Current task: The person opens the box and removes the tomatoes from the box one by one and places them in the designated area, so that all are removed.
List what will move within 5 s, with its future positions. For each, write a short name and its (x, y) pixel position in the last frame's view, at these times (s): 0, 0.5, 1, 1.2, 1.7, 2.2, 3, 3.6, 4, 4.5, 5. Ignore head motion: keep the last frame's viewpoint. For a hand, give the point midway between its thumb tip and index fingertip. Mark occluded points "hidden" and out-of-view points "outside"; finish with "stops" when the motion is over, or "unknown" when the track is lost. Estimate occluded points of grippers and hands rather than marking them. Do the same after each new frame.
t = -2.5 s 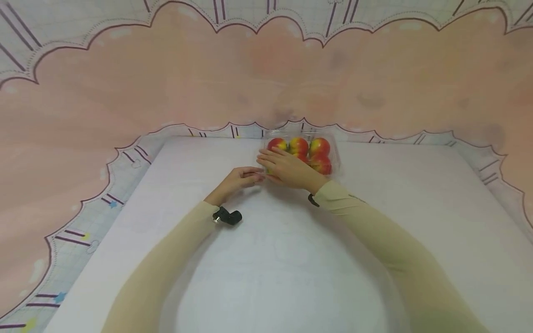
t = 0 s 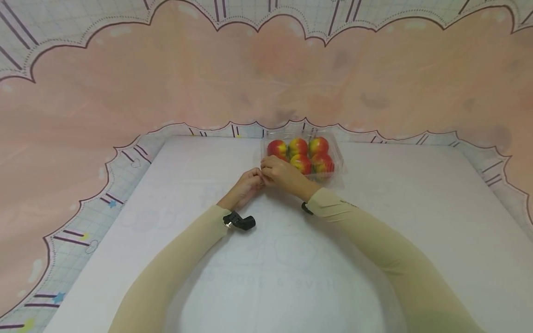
left hand: (258, 179) (258, 176) (250, 177) (250, 174) (263, 165) (305, 169) (324, 174) (320, 177) (321, 181) (325, 181) (325, 182)
right hand: (258, 174) (257, 170) (279, 166) (290, 167) (323, 160) (334, 165) (327, 176) (324, 182) stops

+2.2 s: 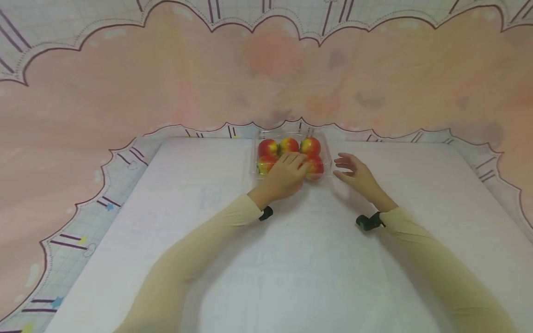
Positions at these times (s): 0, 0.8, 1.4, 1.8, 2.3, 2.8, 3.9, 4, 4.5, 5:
left hand: (302, 169) (321, 173) (317, 176) (318, 180) (322, 180) (322, 181) (298, 180) (290, 180) (254, 169) (243, 162)
right hand: (330, 164) (324, 176) (321, 181) (321, 183) (323, 183) (323, 182) (323, 183) (325, 181) (327, 170) (322, 164)

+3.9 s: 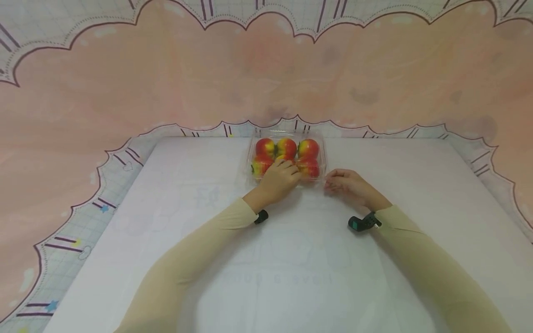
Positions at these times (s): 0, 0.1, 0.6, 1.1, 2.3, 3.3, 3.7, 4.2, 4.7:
clear plastic clamshell box: (286, 159) (286, 159) (286, 159) (286, 159) (290, 171) (292, 183) (294, 190) stops
left hand: (295, 178) (287, 178) (251, 168) (240, 160) (243, 147) (246, 138) (248, 144) (249, 153) (250, 158)
right hand: (320, 181) (322, 179) (324, 167) (319, 161) (325, 174) (326, 179) (331, 185) stops

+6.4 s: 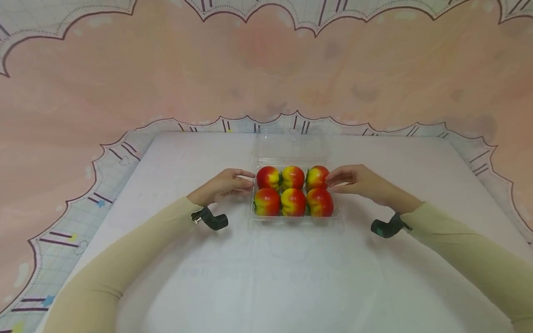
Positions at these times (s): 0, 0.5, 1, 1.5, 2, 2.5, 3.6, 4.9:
right hand: (322, 186) (317, 191) (315, 194) (315, 198) (316, 201) stops

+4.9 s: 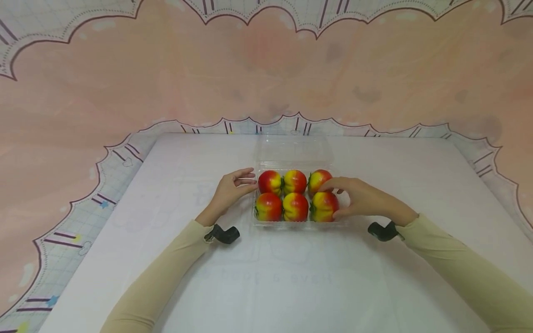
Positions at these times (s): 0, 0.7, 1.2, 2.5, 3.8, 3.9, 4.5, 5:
red and yellow tomato: (325, 206) (331, 192) (343, 171) (374, 148) (369, 160) (368, 161) (367, 163) (370, 165)
right hand: (319, 205) (328, 190) (343, 169) (375, 144) (370, 159) (369, 160) (367, 162) (370, 166)

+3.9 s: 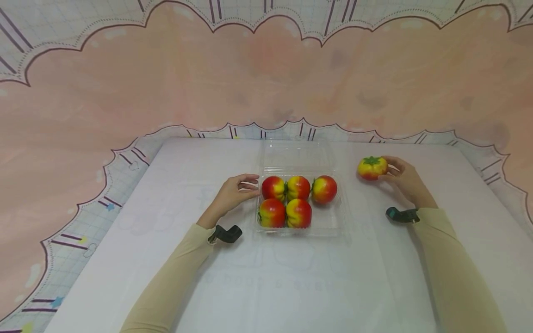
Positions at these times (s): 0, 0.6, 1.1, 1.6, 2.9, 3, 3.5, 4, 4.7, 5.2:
right hand: (373, 166) (372, 168) (375, 172) (374, 172) (383, 166) (385, 165) (377, 156) (343, 166) (323, 180) (318, 183)

